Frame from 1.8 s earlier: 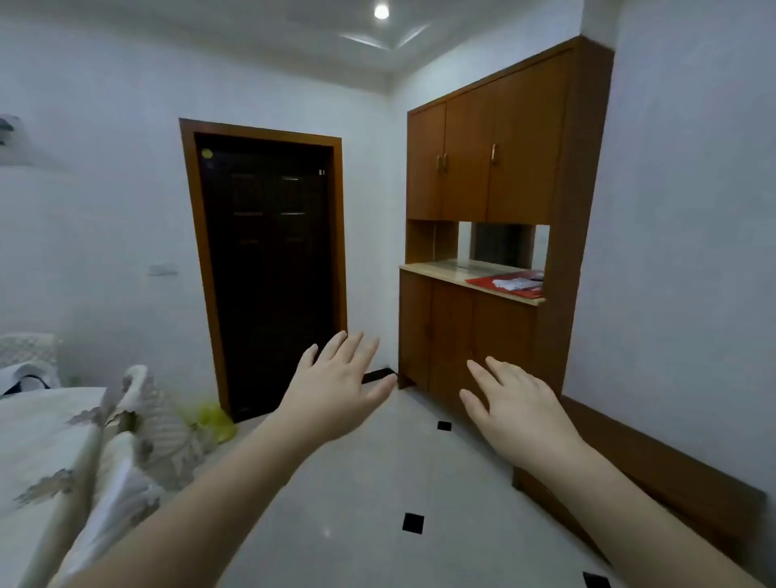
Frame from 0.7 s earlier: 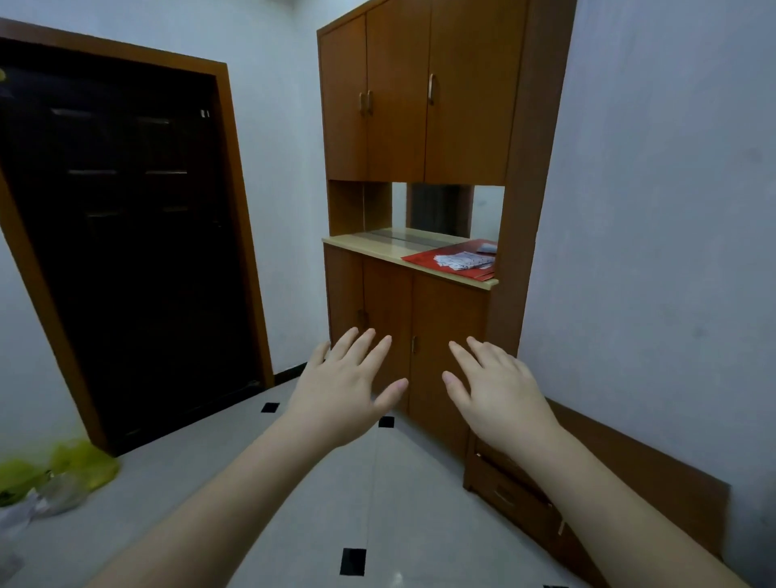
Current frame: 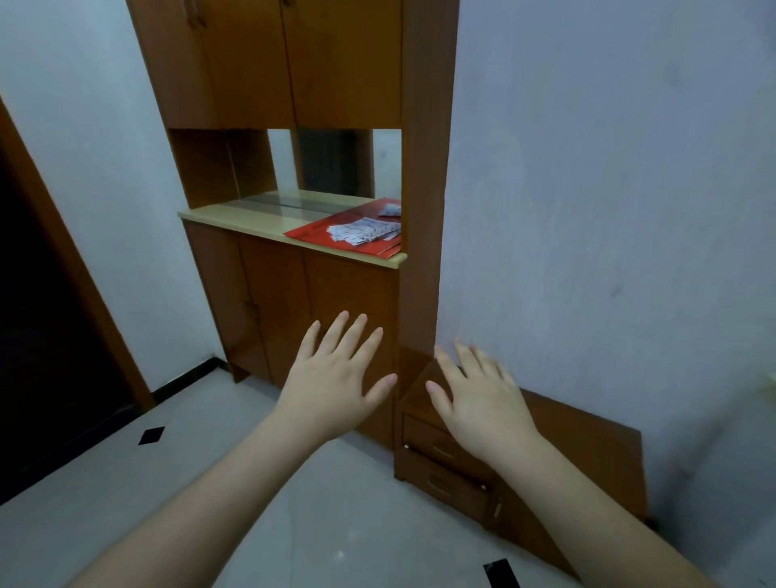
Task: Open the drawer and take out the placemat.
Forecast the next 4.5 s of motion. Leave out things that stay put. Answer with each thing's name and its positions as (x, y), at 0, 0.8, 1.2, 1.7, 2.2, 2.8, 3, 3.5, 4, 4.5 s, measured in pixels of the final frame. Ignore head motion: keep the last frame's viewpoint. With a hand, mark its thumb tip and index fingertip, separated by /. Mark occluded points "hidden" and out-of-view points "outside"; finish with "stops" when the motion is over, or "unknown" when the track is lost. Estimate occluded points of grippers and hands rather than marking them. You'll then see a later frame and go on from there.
wooden drawer with metal handle: (445, 449) (445, 449) (445, 449) (445, 449) (443, 448) (443, 453) (440, 460) (436, 458) (433, 464) (432, 466)
pink floral placemat: hidden hidden hidden hidden hidden (441, 448) (441, 448) (441, 448) (441, 448) (433, 465)
left hand: (398, 369)/(383, 317) (398, 327)/(398, 306) (413, 355)/(416, 338) (417, 424)/(423, 406) (419, 436)/(426, 422) (409, 451)/(417, 434) (406, 461)/(412, 448) (388, 466)/(404, 462) (383, 478)/(397, 477) (404, 471)/(399, 475)
right hand: (427, 375)/(436, 335) (416, 330)/(427, 314) (431, 357)/(442, 345) (442, 425)/(450, 422) (439, 458)/(448, 449) (435, 477)/(443, 467) (433, 489)/(439, 481) (456, 502)/(458, 487) (449, 509)/(451, 502) (449, 500)/(449, 503)

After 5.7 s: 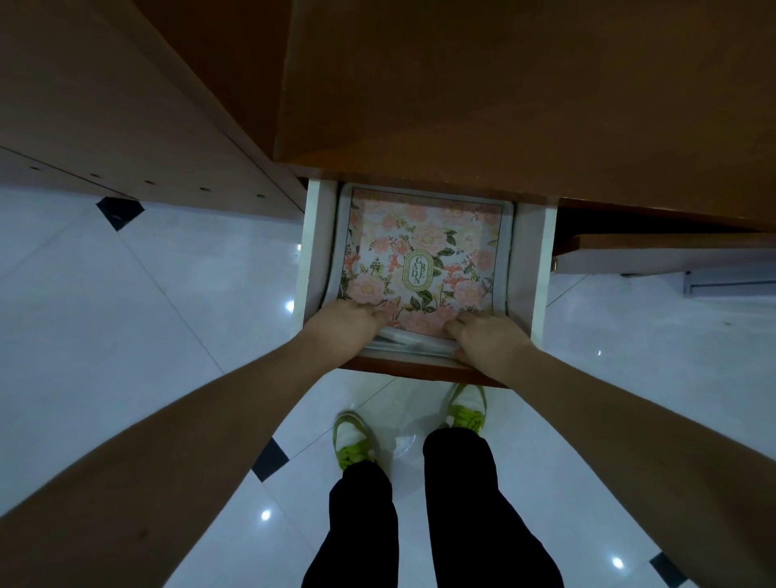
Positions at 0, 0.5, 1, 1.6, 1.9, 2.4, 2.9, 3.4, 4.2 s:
pink floral placemat: (417, 269) (418, 268) (418, 268) (418, 266) (418, 265) (417, 264) (416, 261) (411, 294) (404, 367)
stack of placemats with green floral top: hidden hidden hidden hidden hidden hidden (414, 306) (400, 336) hidden
left hand: (358, 326)/(379, 308) (374, 331)/(396, 313) (370, 322)/(391, 298) (366, 336)/(381, 316) (382, 334)/(403, 303) (360, 329)/(367, 316) (354, 320)/(380, 298) (265, 271)/(292, 280) (320, 422)/(310, 360)
right hand: (451, 348)/(449, 326) (467, 334)/(452, 326) (475, 345)/(438, 311) (458, 343)/(451, 325) (474, 345)/(467, 322) (446, 351)/(442, 323) (477, 334)/(464, 305) (493, 362)/(472, 327) (524, 421)/(509, 425)

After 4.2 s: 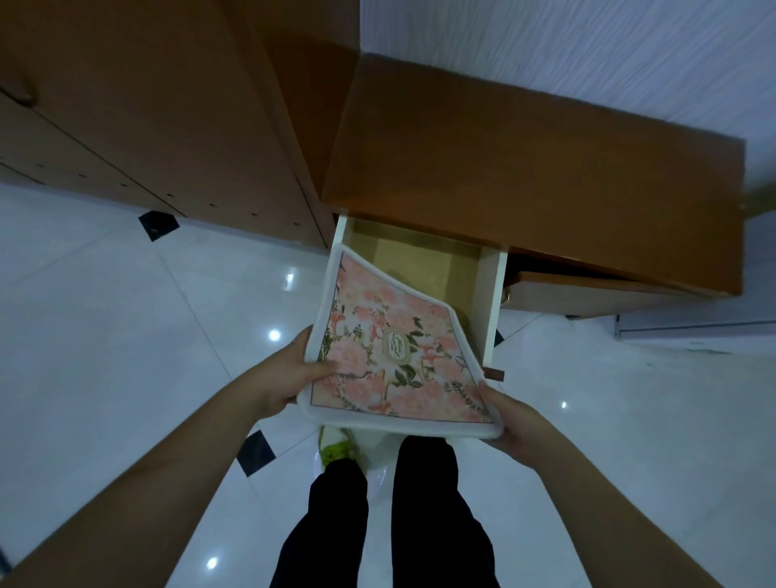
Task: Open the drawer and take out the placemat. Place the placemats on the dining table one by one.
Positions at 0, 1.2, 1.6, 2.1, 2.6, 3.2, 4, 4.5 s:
pink floral placemat: (396, 348) (288, 511) hidden hidden hidden hidden hidden hidden
right hand: (474, 381)/(466, 390) (709, 525)/outside unknown

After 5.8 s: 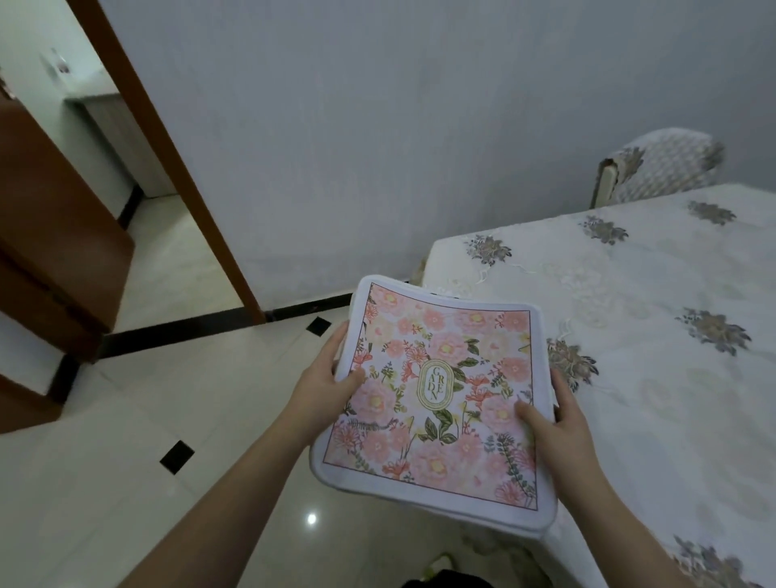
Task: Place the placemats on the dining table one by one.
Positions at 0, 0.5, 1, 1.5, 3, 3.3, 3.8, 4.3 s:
pink floral placemat: (435, 384) (472, 338) (471, 323) (505, 366) (495, 366) (486, 361) (499, 344) (515, 394)
stack of placemats with green floral top: (435, 390) (471, 368) (481, 368) (501, 405) (506, 409) (502, 377) stops
left hand: (366, 365)/(350, 318) (415, 314)/(416, 279) (438, 289)/(452, 261) (477, 323)/(493, 302) (463, 321)/(480, 308) (457, 319)/(476, 303) (469, 296)/(490, 269) (491, 324)/(524, 300)
right hand: (517, 401)/(544, 361) (541, 361)/(572, 334) (517, 366)/(555, 358) (541, 427)/(582, 421) (517, 430)/(536, 432) (525, 413)/(560, 421) (530, 422)/(579, 437) (534, 509)/(595, 541)

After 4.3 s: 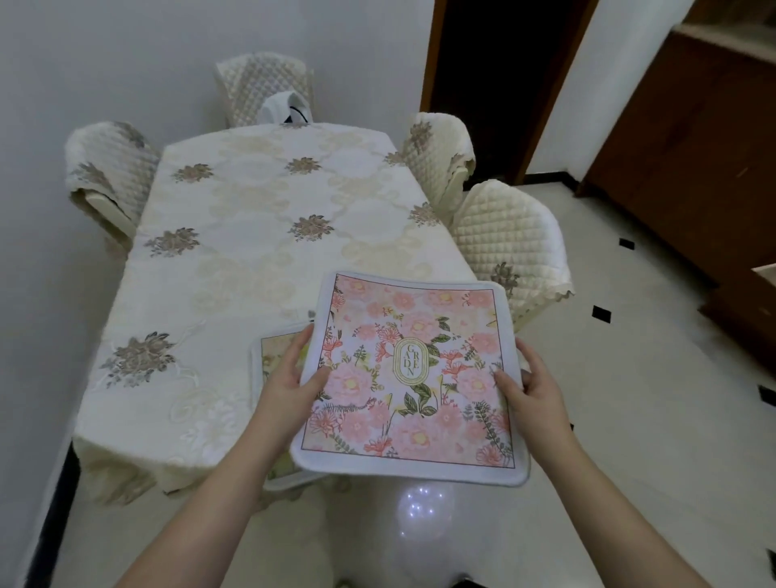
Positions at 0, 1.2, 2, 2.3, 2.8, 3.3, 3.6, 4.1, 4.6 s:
pink floral placemat: (410, 361) (722, 377) (686, 273) (697, 252) (657, 213) (579, 174) (542, 173) (512, 181) (498, 217)
left hand: (330, 365)/(314, 324) (631, 349)/(632, 304) (612, 253)/(614, 229) (635, 230)/(635, 209) (607, 202)/(602, 183) (537, 175)/(529, 156) (507, 180)/(495, 164) (500, 205)/(483, 195) (509, 258)/(491, 258)
right hand: (497, 371)/(512, 338) outside (768, 300)/outside (763, 278)/outside (707, 229)/(715, 213) (621, 180)/(623, 163) (577, 170)/(574, 154) (524, 164)/(513, 150) (492, 185)/(478, 171)

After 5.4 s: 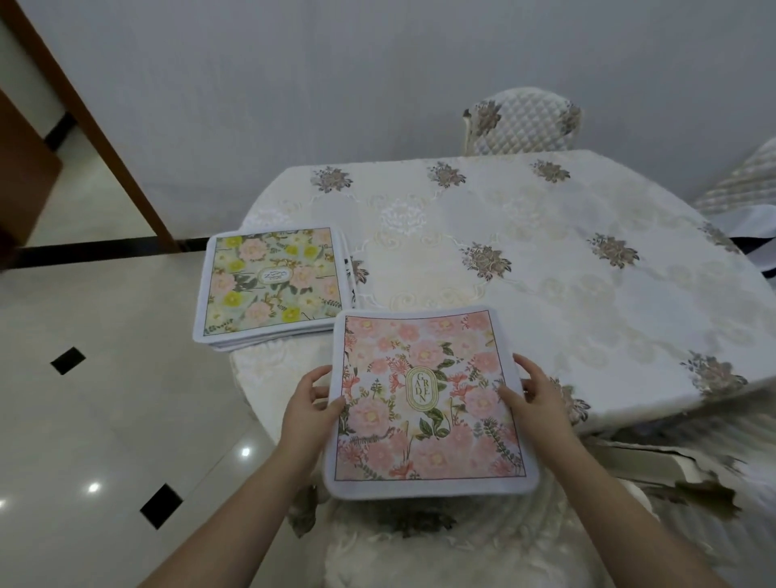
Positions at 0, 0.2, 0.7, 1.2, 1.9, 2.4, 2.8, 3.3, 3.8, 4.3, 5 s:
pink floral placemat: (421, 389) (436, 376) (446, 352) (443, 355) (443, 356) (440, 361) (440, 360) (440, 358) (439, 356) (441, 356) (445, 355)
left hand: (345, 392)/(334, 366) (366, 386)/(351, 361) (384, 364)/(368, 342) (386, 370)/(366, 351) (419, 320)/(409, 305) (421, 317)/(413, 299) (414, 317)/(398, 292) (400, 329)/(386, 304) (422, 342)/(408, 322) (422, 362)/(408, 333) (431, 388)/(411, 365)
right hand: (500, 384)/(509, 354) (512, 366)/(516, 343) (511, 341)/(510, 320) (511, 346)/(509, 329) (439, 309)/(433, 295) (426, 314)/(425, 294) (444, 310)/(449, 288) (474, 317)/(480, 295) (444, 340)/(442, 319) (460, 354)/(462, 328) (461, 386)/(465, 360)

